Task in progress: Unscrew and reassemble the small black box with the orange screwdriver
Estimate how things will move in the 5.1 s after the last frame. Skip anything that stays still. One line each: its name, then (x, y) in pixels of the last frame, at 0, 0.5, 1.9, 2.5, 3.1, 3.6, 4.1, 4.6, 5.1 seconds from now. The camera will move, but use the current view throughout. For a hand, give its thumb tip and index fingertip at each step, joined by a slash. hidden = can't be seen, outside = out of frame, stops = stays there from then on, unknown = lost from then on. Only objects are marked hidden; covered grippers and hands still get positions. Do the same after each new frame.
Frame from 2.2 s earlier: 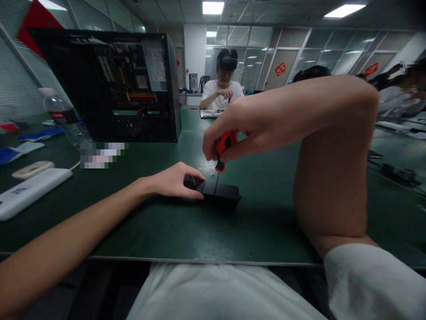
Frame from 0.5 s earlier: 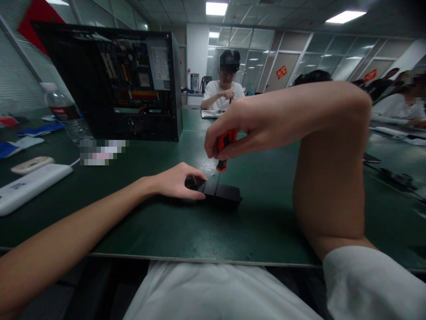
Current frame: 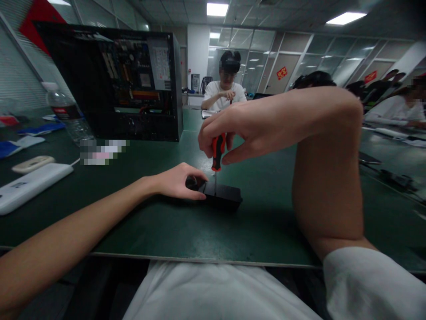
orange and black screwdriver: (217, 158) (222, 160) (249, 188) (247, 187) (241, 188) (242, 186) (246, 181) (248, 180) (239, 182)
left hand: (205, 199)/(208, 187) (224, 190)/(226, 192) (226, 208)/(224, 195) (225, 207)/(223, 190) (221, 195)/(227, 171) (215, 197)/(218, 185) (215, 195)/(218, 183) (215, 196)/(219, 183) (217, 198)/(221, 185)
right hand: (220, 166)/(210, 160) (217, 156)/(214, 153) (255, 187)/(245, 183) (254, 188)/(243, 183) (246, 194)/(238, 187) (246, 193)/(238, 186) (251, 187)/(242, 181) (253, 183)/(243, 178) (245, 188)/(236, 180)

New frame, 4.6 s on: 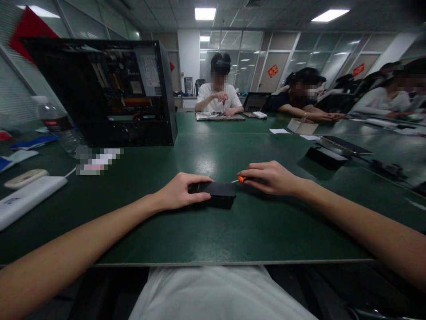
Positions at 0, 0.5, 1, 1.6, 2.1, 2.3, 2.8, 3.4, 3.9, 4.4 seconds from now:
orange and black screwdriver: (242, 180) (234, 182) (238, 182) (233, 177) (229, 179) (229, 180) (228, 179) (228, 179) (228, 179) (209, 176)
flat black box lid: (217, 188) (218, 190) (217, 184) (199, 171) (199, 177) (199, 177) (202, 171) stops
left hand: (211, 198)/(214, 185) (213, 200)/(216, 187) (211, 191)/(214, 181) (199, 166)/(196, 182) (200, 173)/(201, 177) (199, 172)/(200, 176) (200, 171)/(202, 168) stops
right hand: (248, 183)/(238, 178) (240, 188)/(231, 180) (239, 189)/(231, 183) (238, 183)/(232, 176) (238, 185)/(233, 179) (238, 185)/(233, 180) (238, 184)/(233, 180) (238, 184)/(232, 179) (237, 185)/(229, 177) (213, 208)/(206, 188)

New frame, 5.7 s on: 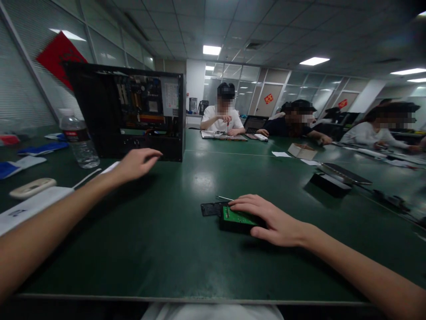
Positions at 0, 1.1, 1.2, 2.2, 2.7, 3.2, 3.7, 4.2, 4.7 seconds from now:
small black box with circuit board: (240, 220) (238, 220) (239, 220) (239, 219) (254, 206) (314, 209) (373, 213) stops
flat black box lid: (212, 209) (212, 209) (212, 209) (212, 209) (212, 209) (218, 210) (224, 212) (229, 214) (390, 198)
left hand: (159, 161)/(162, 155) (101, 165)/(100, 164) (101, 166)/(101, 166) (109, 173)/(102, 170) (183, 182)/(182, 175) (213, 214)/(217, 205) (218, 214)/(218, 211) (216, 218)/(223, 210) (218, 226)/(232, 220)
right hand: (249, 235)/(230, 210) (253, 223)/(235, 207) (253, 222)/(235, 208) (252, 228)/(235, 208) (253, 212)/(245, 191) unknown

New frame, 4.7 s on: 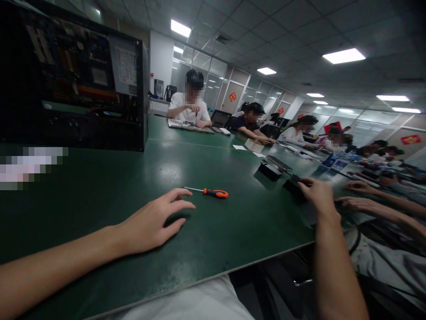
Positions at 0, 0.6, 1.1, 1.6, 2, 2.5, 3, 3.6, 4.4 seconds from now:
orange and black screwdriver: (209, 192) (209, 192) (209, 192) (209, 192) (209, 192) (209, 192) (224, 169) (218, 164) (215, 169)
second small black box with circuit board: (269, 172) (269, 172) (269, 172) (269, 172) (257, 169) (187, 211) (197, 209) (198, 206) (198, 210)
left hand: (182, 220)/(196, 212) (182, 224)/(193, 222) (183, 225)/(191, 225) (183, 225)/(192, 224) (186, 215)/(194, 203) (188, 215)/(189, 193) (198, 206)/(197, 194) (200, 208)/(200, 196) (199, 209)/(199, 196)
right hand: (299, 183)/(301, 182) (297, 184)/(296, 185) (299, 186)/(295, 185) (276, 174)/(281, 172) (260, 170)/(261, 166) (203, 208)/(199, 194) (229, 173)/(225, 169) (222, 165)/(216, 167) (218, 168)/(213, 169)

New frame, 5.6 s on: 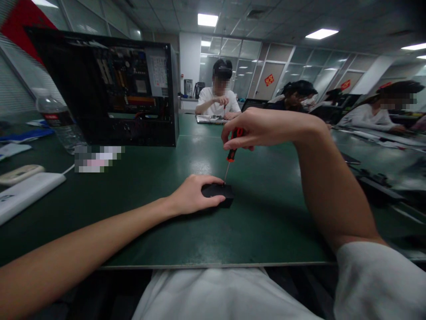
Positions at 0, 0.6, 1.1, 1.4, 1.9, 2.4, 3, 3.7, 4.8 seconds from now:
orange and black screwdriver: (232, 153) (232, 155) (233, 155) (232, 155) (231, 158) (226, 167) (232, 171) (261, 183) (240, 188)
left hand: (224, 200)/(225, 186) (224, 200)/(225, 187) (224, 201)/(225, 187) (224, 200)/(225, 187) (209, 205)/(213, 185) (211, 203)/(214, 188) (207, 204)/(214, 190) (220, 205)/(220, 192) (208, 202)/(209, 189)
right hand: (224, 151)/(227, 149) (225, 153)/(226, 151) (226, 152)/(228, 151) (225, 153)/(227, 151) (236, 159)/(231, 154) (232, 166)/(226, 165) (238, 181)/(226, 180) (268, 188)/(257, 183) (243, 195)/(235, 190)

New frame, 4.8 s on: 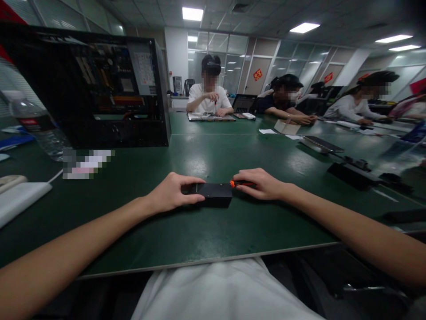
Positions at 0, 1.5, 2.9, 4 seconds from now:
orange and black screwdriver: (235, 183) (224, 184) (234, 194) (234, 194)
second small black box with circuit board: (213, 196) (216, 198) (311, 144) (307, 156)
left hand: (205, 199)/(205, 186) (206, 198)/(210, 187) (208, 189)/(207, 190) (207, 191)/(205, 190)
right hand: (238, 190)/(231, 185) (229, 187)/(219, 184) (307, 144)/(315, 136) (213, 179)/(217, 185)

